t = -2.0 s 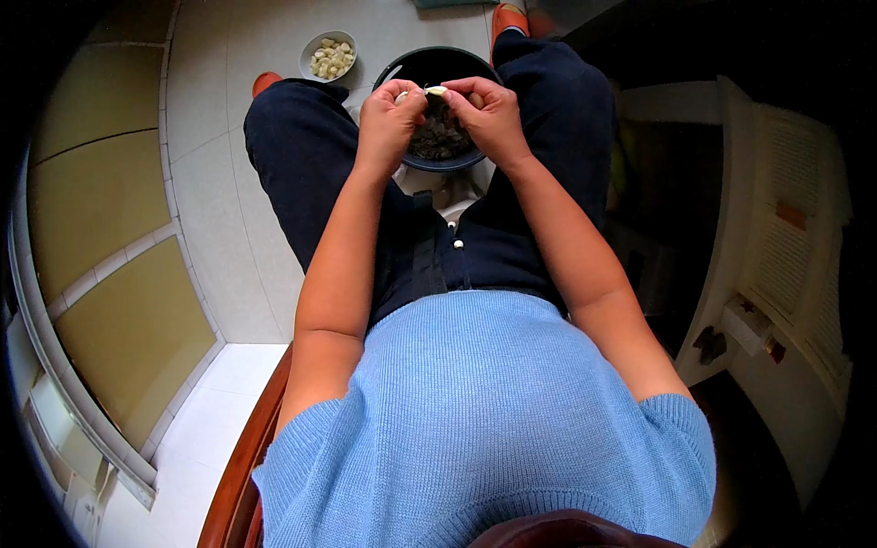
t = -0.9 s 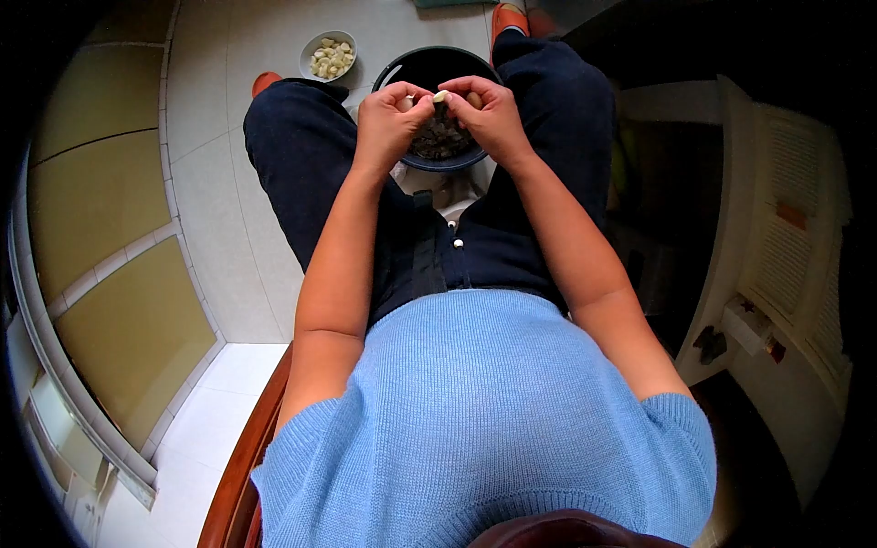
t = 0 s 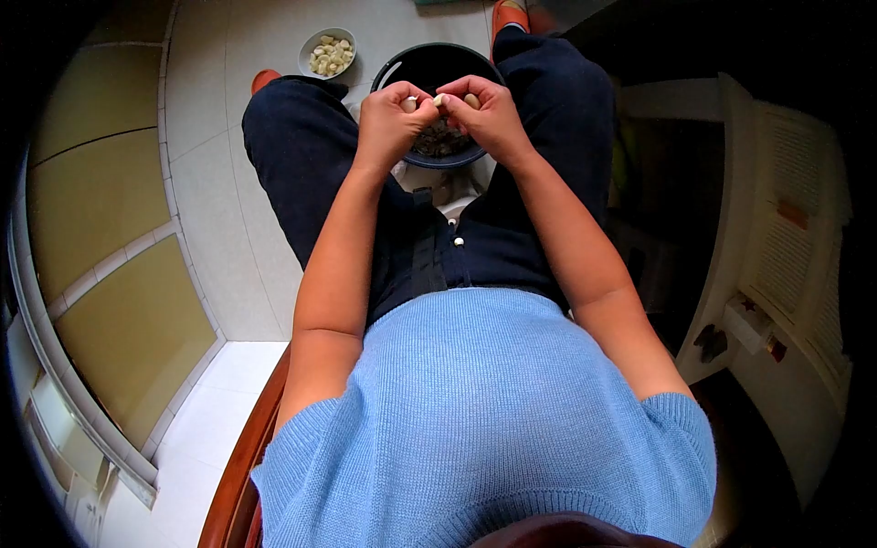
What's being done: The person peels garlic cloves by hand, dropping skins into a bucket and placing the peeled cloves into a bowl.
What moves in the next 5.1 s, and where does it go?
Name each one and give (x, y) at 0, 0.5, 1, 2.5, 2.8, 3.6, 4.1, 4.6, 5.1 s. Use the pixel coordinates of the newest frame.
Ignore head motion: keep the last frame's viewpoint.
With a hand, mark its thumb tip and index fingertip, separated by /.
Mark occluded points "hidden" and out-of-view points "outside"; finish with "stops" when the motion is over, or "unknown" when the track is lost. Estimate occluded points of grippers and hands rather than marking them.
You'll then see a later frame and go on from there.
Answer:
garlic clove: (438, 100) (439, 91) (437, 90) (444, 87) (454, 82) (443, 85) (435, 94) stops
left hand: (434, 101)/(428, 104) (427, 89)/(429, 89) (429, 88)/(429, 87) (431, 87)/(438, 92) (413, 77)/(418, 86) (429, 85)/(430, 86) (435, 95)/(431, 99) (437, 93)/(434, 96) (436, 91)/(433, 92)
right hand: (442, 99)/(437, 93) (450, 93)/(441, 83) (447, 95)/(442, 85) (450, 83)/(437, 80) (461, 78)/(444, 74) (450, 88)/(443, 77) (439, 101)/(434, 90) stops

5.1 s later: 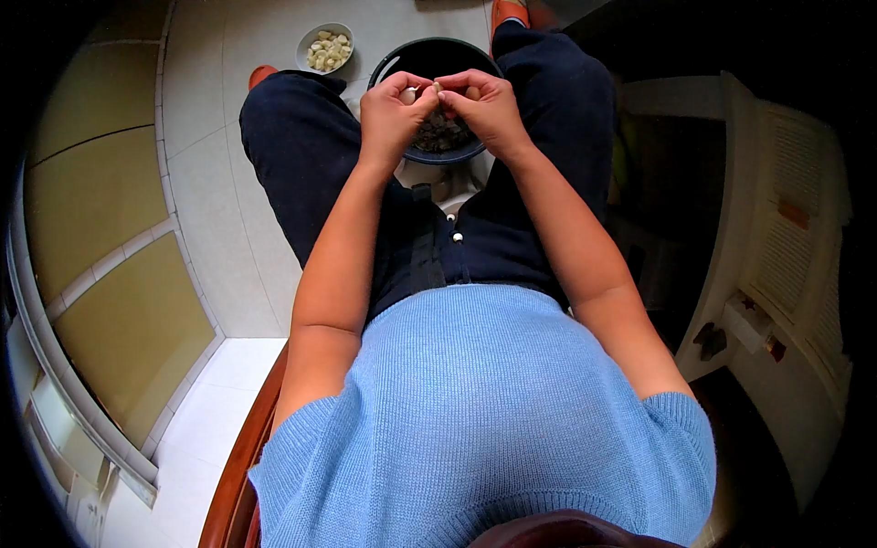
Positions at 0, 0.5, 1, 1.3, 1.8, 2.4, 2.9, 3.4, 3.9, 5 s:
garlic clove: (437, 86) (440, 87) (468, 88) hidden hidden hidden hidden hidden hidden hidden
small garlic clove: hidden hidden hidden (401, 110) (412, 111) (424, 91) (425, 89) (432, 89) (438, 100) (420, 81)
left hand: (434, 87)/(431, 87) (418, 86)/(417, 85) (423, 83)/(420, 86) (386, 71)/(418, 71) (392, 71)/(424, 71) (369, 71)/(400, 66) (416, 80)/(419, 77) (418, 80)/(421, 75) (427, 88)/(429, 81) (410, 77)/(412, 63)
right hand: (439, 93)/(435, 81) (444, 90)/(435, 79) (471, 72)/(454, 68) (456, 82)/(440, 74) (429, 100)/(428, 91) (428, 99)/(432, 95) (434, 95)/(433, 91) (443, 91)/(442, 87) (446, 97)/(452, 95) (460, 90)/(459, 90)

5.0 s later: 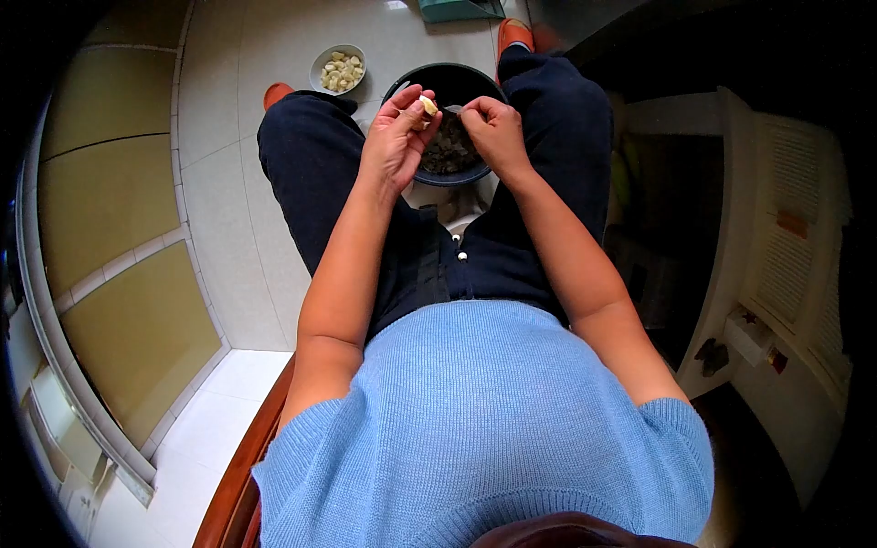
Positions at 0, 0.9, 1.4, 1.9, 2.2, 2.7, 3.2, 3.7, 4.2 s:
small garlic clove: (428, 105) (441, 112) (451, 103) (446, 108) (444, 111) (444, 111) (444, 111) (443, 110) (452, 107)
left hand: (417, 102)/(419, 88) (435, 109)/(436, 96) (443, 112)/(443, 108) (436, 109)/(431, 110) (426, 105)/(422, 107) (436, 105)/(433, 102) (431, 104)/(437, 109) (439, 105)/(443, 108) (423, 100)/(425, 100)
right hand: (465, 114)/(465, 114) (448, 110)/(443, 111) (459, 102)/(450, 105) (454, 107)/(444, 111) (449, 111)/(441, 113) (449, 110)/(443, 109) (454, 108)/(445, 105) (452, 107)/(442, 103) (464, 97)/(445, 101)

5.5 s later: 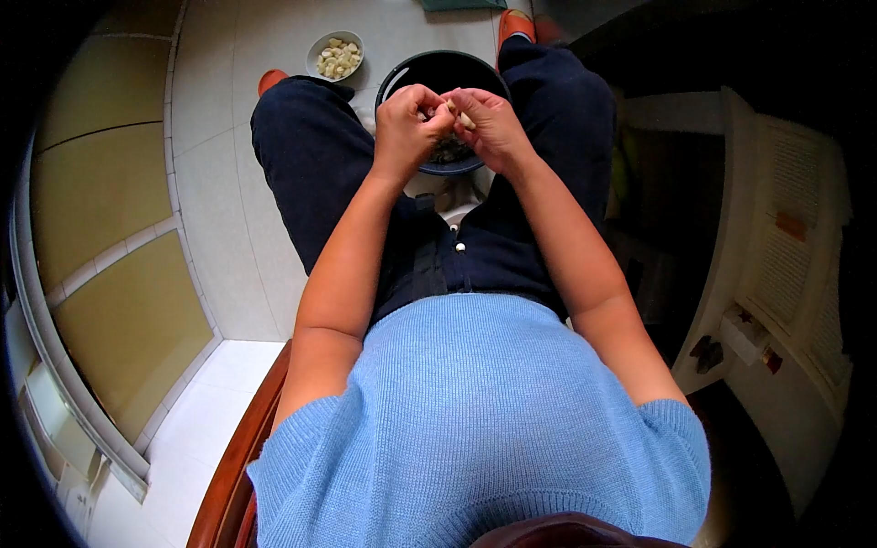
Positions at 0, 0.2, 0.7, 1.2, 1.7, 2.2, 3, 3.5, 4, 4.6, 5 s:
left hand: (448, 106)/(438, 106) (440, 102)/(432, 101) (422, 91)/(419, 87) (447, 97)/(441, 97) (431, 87)/(430, 90) (440, 93)/(439, 90) (455, 107)/(443, 112) (451, 107)/(451, 111) (451, 111)/(449, 117) (444, 102)/(450, 102) (448, 110)/(449, 112)

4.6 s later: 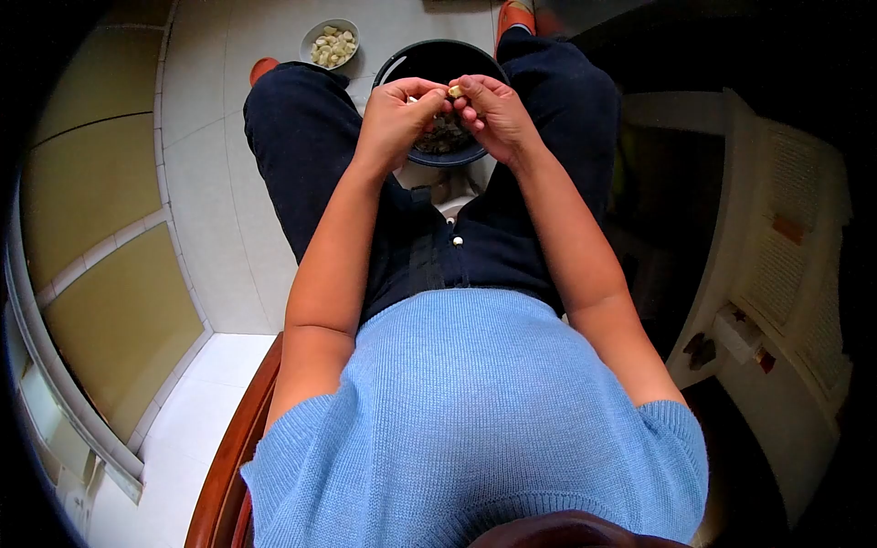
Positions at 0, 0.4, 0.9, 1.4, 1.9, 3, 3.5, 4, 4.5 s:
large garlic clove: (411, 100) (414, 103) (419, 104) (410, 94) (411, 96) (409, 93) (418, 90) (438, 90) (405, 104)
peeled garlic clove: hidden hidden hidden (477, 105) hidden (484, 97) (478, 107) (428, 64) (382, 30)
left hand: (445, 92)/(451, 92) (449, 100)/(450, 102) (452, 104)/(445, 107) (440, 85)/(444, 87) (447, 88)/(449, 83) (439, 83)/(439, 87) (399, 68)/(421, 63) (429, 74)/(442, 67) (393, 92)/(401, 85)
right hand: (465, 78)/(455, 85) (458, 86)/(451, 90) (454, 94)/(449, 99) (471, 82)/(458, 77) (467, 84)/(455, 77) (502, 62)/(466, 69) (472, 82)/(461, 74) (450, 88)/(442, 96) (372, 16)/(358, 14)

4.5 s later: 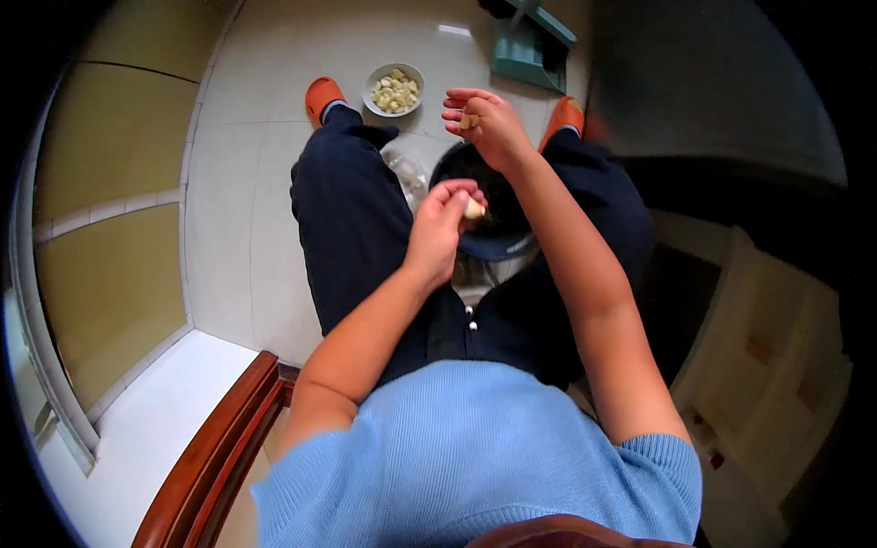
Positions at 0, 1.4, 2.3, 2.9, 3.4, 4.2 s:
large garlic clove: (473, 208) (448, 200) (495, 201) (489, 198) (495, 202) (506, 208)
left hand: (466, 194)/(474, 187) (437, 197)/(442, 189) (489, 210)/(488, 195) (483, 204)/(481, 198) (498, 216)/(494, 213) (496, 218)/(501, 233)
right hand: (465, 104)/(451, 93) (456, 168)/(446, 160) (501, 196)/(486, 182) (497, 189)/(479, 191) (500, 186)/(501, 195) (509, 181)/(500, 206)

